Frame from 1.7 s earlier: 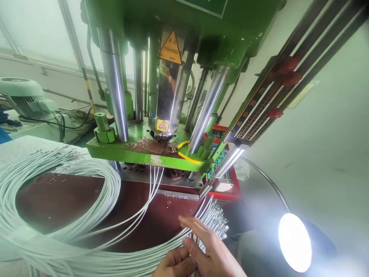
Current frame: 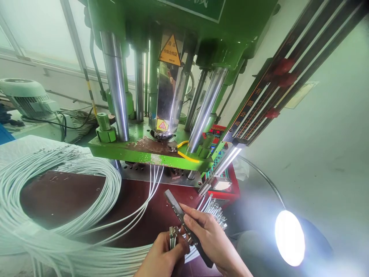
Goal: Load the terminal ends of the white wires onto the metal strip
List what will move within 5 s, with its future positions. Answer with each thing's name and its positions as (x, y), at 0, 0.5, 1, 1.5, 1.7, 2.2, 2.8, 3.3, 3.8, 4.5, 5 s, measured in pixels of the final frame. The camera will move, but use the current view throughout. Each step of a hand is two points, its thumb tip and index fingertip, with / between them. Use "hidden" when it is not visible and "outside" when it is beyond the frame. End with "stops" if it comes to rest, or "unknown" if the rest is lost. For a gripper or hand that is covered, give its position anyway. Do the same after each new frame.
slotted metal strip: (188, 227) (186, 223) (195, 225) (186, 223) (184, 223) (183, 225) (190, 221) (188, 218) (186, 217) (188, 220) (189, 219)
left hand: (191, 235)/(182, 253) (193, 233)/(191, 254) (183, 223)/(183, 235) (188, 233)/(181, 241) (186, 235)/(182, 243) (190, 232)/(181, 248) (182, 224)/(180, 228) (179, 221)/(174, 223) (181, 223)/(179, 240) (181, 219)/(179, 226) (174, 212)/(172, 229)

